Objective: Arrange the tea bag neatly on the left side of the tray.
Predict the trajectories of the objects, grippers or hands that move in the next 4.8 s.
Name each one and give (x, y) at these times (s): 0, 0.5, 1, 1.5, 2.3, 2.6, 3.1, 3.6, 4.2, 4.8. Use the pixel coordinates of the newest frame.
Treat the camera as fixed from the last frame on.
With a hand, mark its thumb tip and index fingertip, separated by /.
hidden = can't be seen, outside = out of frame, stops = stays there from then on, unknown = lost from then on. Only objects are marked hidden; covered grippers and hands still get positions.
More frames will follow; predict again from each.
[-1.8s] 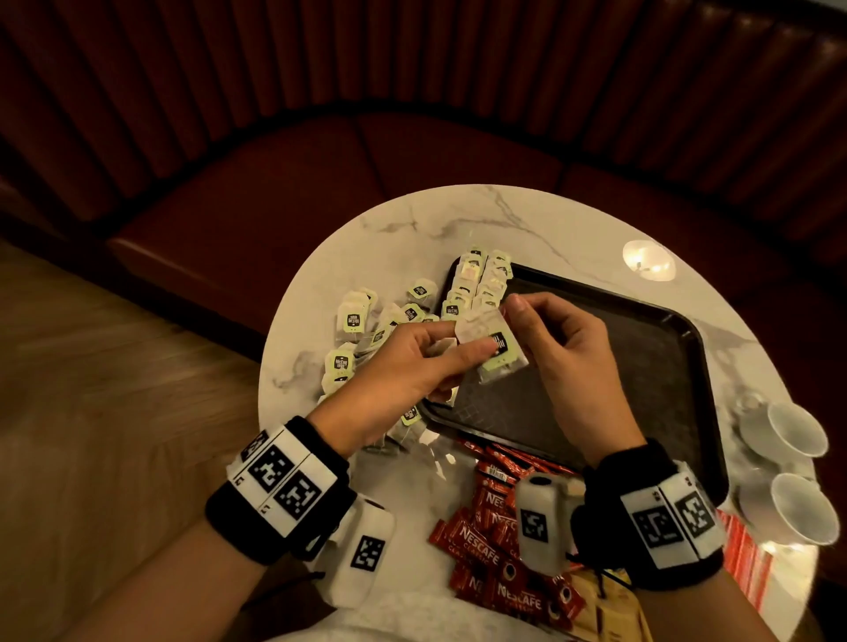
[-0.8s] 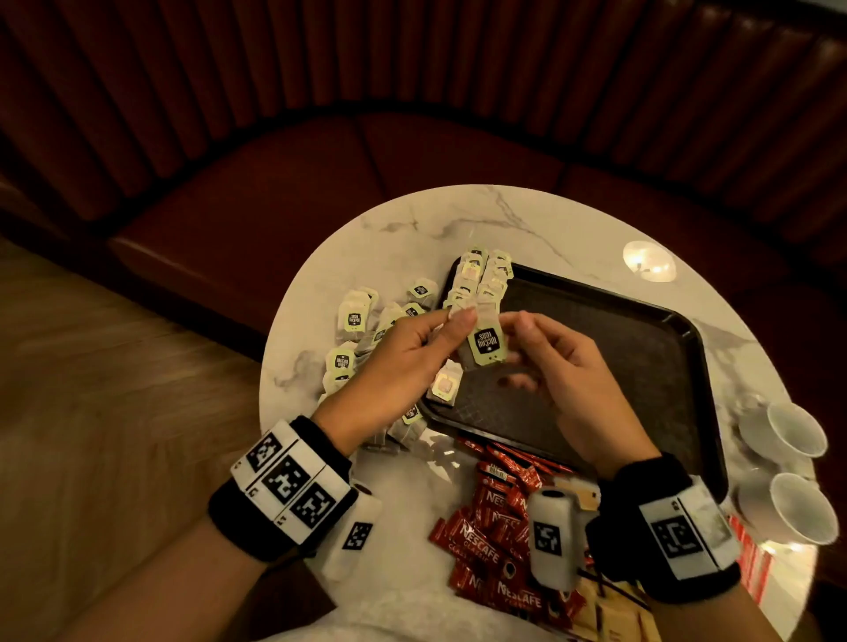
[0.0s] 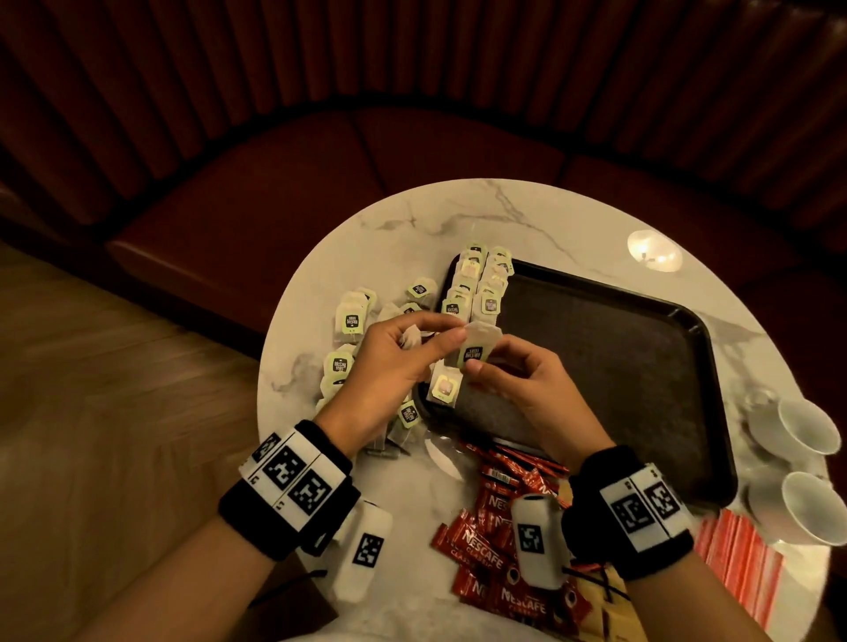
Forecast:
tea bag with green tag: (478, 344) (491, 326) (483, 327) hidden hidden hidden hidden hidden hidden hidden
tea bag with green tag: (412, 336) (394, 378) (392, 372) (408, 337) (450, 334) (450, 330) (496, 337) (483, 343) stops
bunch of tea bags: hidden hidden hidden hidden hidden hidden (332, 470) (332, 470) (329, 453) (342, 439)
left hand: (456, 331)/(460, 320) (411, 330)/(421, 339) (406, 333)/(419, 336) (391, 293)/(422, 301) (429, 305)/(453, 304) (428, 305)/(452, 304) (370, 345)/(383, 339) (329, 423)/(324, 400) (346, 477)/(330, 405) (343, 460)/(335, 428)
right hand: (473, 364)/(467, 352) (484, 339)/(486, 336) (484, 333)/(494, 329) (436, 354)/(435, 327) (479, 330)/(451, 331) (480, 328)/(457, 333) (499, 347)/(495, 344) (486, 338)/(500, 341) (348, 427)/(353, 367) (344, 448)/(338, 419)

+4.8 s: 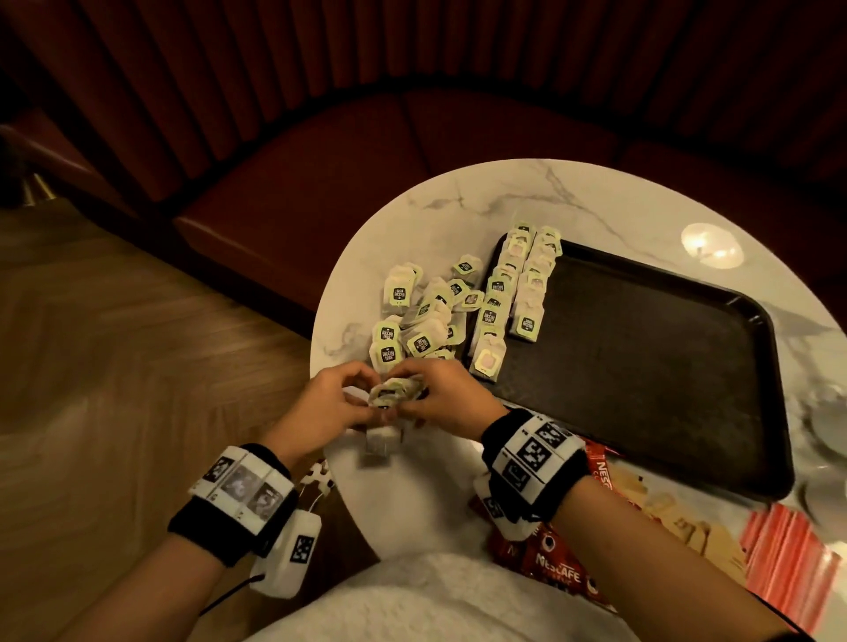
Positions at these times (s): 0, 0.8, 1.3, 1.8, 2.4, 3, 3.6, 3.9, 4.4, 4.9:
bunch of tea bags: (392, 397) (442, 318) (452, 327) (422, 308) (440, 318) (426, 321) (411, 332) stops
tea bag with green tag: hidden hidden hidden (442, 343) (480, 304) (527, 304) (524, 330) (515, 328) (516, 328) (519, 320)
left hand: (389, 421)/(383, 391) (439, 338)/(425, 317) (486, 324)/(489, 292) (440, 292)/(448, 310) (469, 317)/(466, 298) (446, 302)/(452, 296) (428, 314)/(434, 309) (432, 319)/(437, 312) stops
right hand: (391, 409)/(385, 382) (430, 352)/(451, 300) (447, 363)/(448, 307) (456, 347)/(457, 341) (489, 330)/(489, 323) (534, 324)/(532, 316) (533, 338)/(548, 331) (526, 340)/(530, 329) (512, 352)/(537, 318) (518, 346)/(538, 307)

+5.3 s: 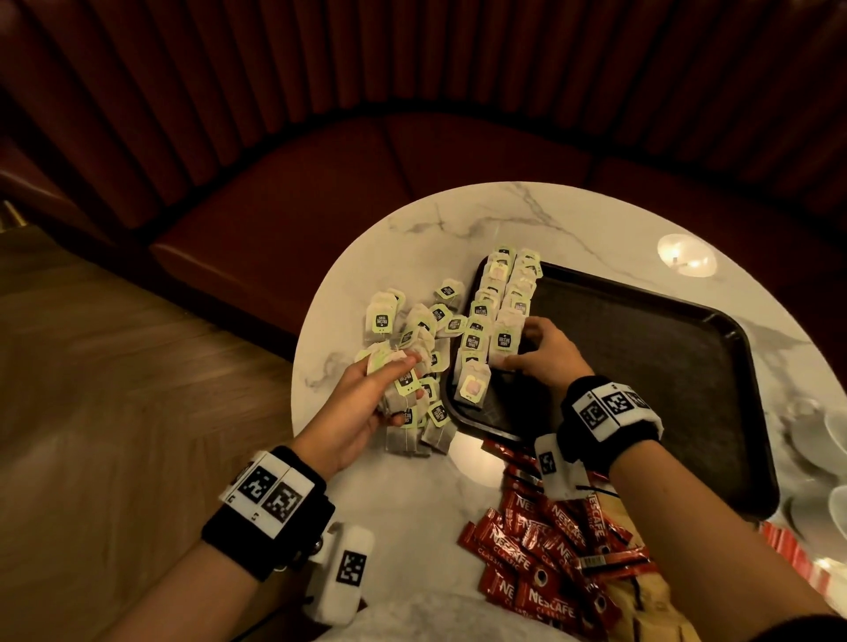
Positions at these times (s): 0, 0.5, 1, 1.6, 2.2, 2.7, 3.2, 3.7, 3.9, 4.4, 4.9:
bunch of tea bags: (396, 373) (415, 366) (414, 358) (404, 364) (405, 365) (405, 366) (416, 349) (416, 366) (399, 370) (400, 373) (409, 370)
tea bag with green tag: hidden hidden (454, 358) (530, 342) (506, 365) (507, 361) hidden hidden hidden hidden hidden
tea bag with green tag: hidden hidden hidden hidden hidden hidden (436, 375) (474, 353) (527, 355) (504, 375) (500, 376)
left hand: (415, 357)/(420, 348) (430, 349)/(440, 343) (439, 345)/(450, 332) (428, 344)/(433, 343) (425, 346)/(430, 346) (424, 344)/(436, 348) (437, 342)/(455, 346) (446, 351)/(449, 346) (429, 354)/(431, 352) (430, 359)/(429, 358) (425, 349)/(437, 352)
right hand: (492, 362)/(519, 322) (480, 334)/(479, 317) (450, 369)/(454, 343) (520, 360)/(519, 346) (507, 381)/(525, 366) (489, 396)/(489, 386) (451, 379)/(447, 375) (488, 382)/(487, 373) (533, 378)/(528, 368) (510, 387)/(520, 381) (521, 374)/(521, 359)

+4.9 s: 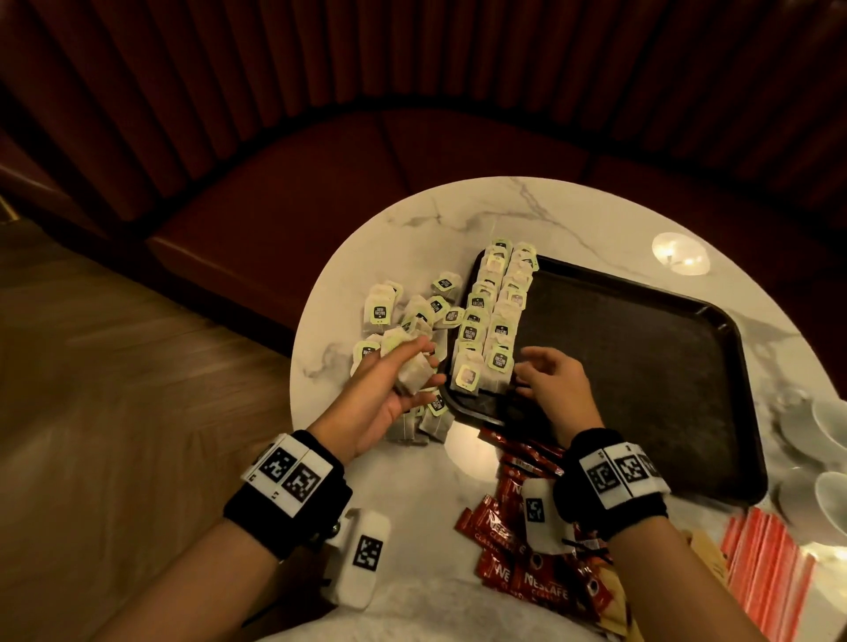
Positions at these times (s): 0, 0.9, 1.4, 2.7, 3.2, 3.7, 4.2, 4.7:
tea bag with green tag: hidden (466, 342) (499, 384) (489, 390) stops
tea bag with green tag: hidden hidden hidden (446, 351) (466, 344) (520, 307) (562, 267) (547, 265)
tea bag with green tag: hidden hidden hidden hidden hidden (432, 338) (431, 336) (453, 334)
left hand: (424, 338)/(435, 341) (459, 348)/(448, 346) (440, 346)/(442, 341) (435, 322)/(461, 320) (435, 315)/(461, 313) (429, 330)/(438, 314) (435, 340)/(429, 327) (443, 332)/(453, 328)
right hand: (517, 364)/(517, 350) (485, 370)/(478, 361) (511, 395)/(509, 394) (466, 365)/(464, 346) (486, 359)/(480, 356) (530, 329)/(525, 324) (562, 287)/(564, 284) (556, 288)/(555, 283)

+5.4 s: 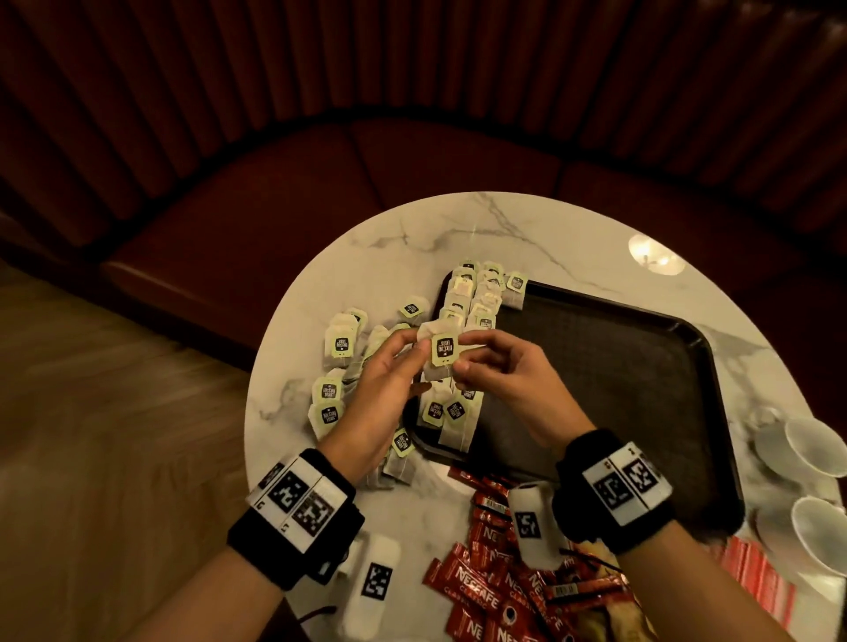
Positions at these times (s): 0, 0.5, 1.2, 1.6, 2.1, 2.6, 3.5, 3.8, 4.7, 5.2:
tea bag with green tag: (441, 349) (519, 298) (509, 308) (509, 308) (509, 308) (509, 308) (509, 308) (509, 308) hidden hidden
bunch of tea bags: (327, 404) (327, 404) (327, 406) (330, 401) (323, 402) (329, 391) (377, 393) (382, 388) (379, 371) (376, 374)
small stack of tea bags: (363, 457) (363, 457) (363, 457) (363, 453) (358, 455) (386, 387) (407, 364) (406, 365) hidden hidden
left hand: (424, 339)/(442, 332) (405, 366)/(422, 359) (341, 429)/(338, 401) (345, 414)/(313, 377) (343, 414)/(328, 395) (345, 369)/(352, 346) (375, 336)/(407, 336) (403, 355)/(415, 345) (392, 354)/(392, 341) (386, 359)/(388, 346)
right hand: (458, 367)/(455, 344) (528, 317)/(529, 310) (484, 343)/(476, 336) (361, 458)/(380, 414) (361, 460)/(358, 440) (382, 381)/(377, 383) (413, 366)/(413, 345) (415, 364)/(424, 351) (530, 328)/(526, 324) (518, 322)/(521, 321)

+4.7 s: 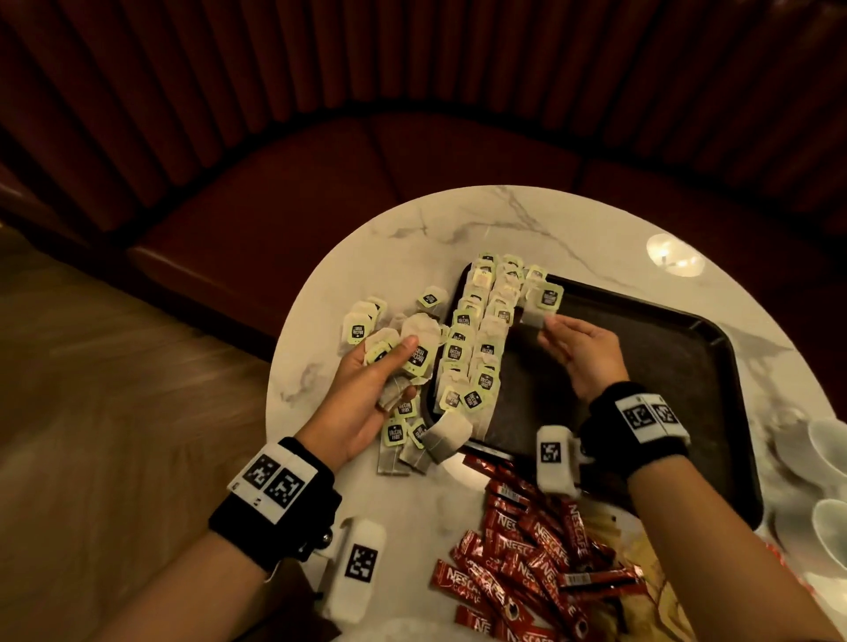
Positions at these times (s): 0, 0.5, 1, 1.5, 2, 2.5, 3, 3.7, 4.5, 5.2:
bunch of tea bags: (401, 356) (398, 360) (385, 360) (385, 370) (389, 379) (414, 358) (402, 356) (406, 355) (403, 355) (405, 367)
tea bag with green tag: (446, 434) (446, 434) (446, 434) (446, 433) (453, 411) (442, 348) (455, 352) (549, 310) (527, 314) (527, 314)
tea bag with green tag: hidden hidden hidden hidden hidden hidden hidden hidden (415, 343) (487, 326)
left hand: (415, 339)/(415, 327) (408, 345)/(410, 333) (395, 343)/(396, 331) (393, 351)/(401, 343) (403, 362)/(404, 346) (454, 361)/(440, 326) (433, 349)/(432, 329) (420, 344)/(420, 333) (413, 345)/(416, 334) (412, 341)/(426, 333)
right hand: (549, 321)/(545, 317) (536, 316)/(540, 315) (553, 309)/(549, 291) (462, 423)/(470, 418) (460, 407)/(464, 414) (460, 350)/(449, 357) (491, 340)/(483, 343) (555, 327)/(554, 321) (548, 318)/(545, 308) (505, 344)/(497, 336)

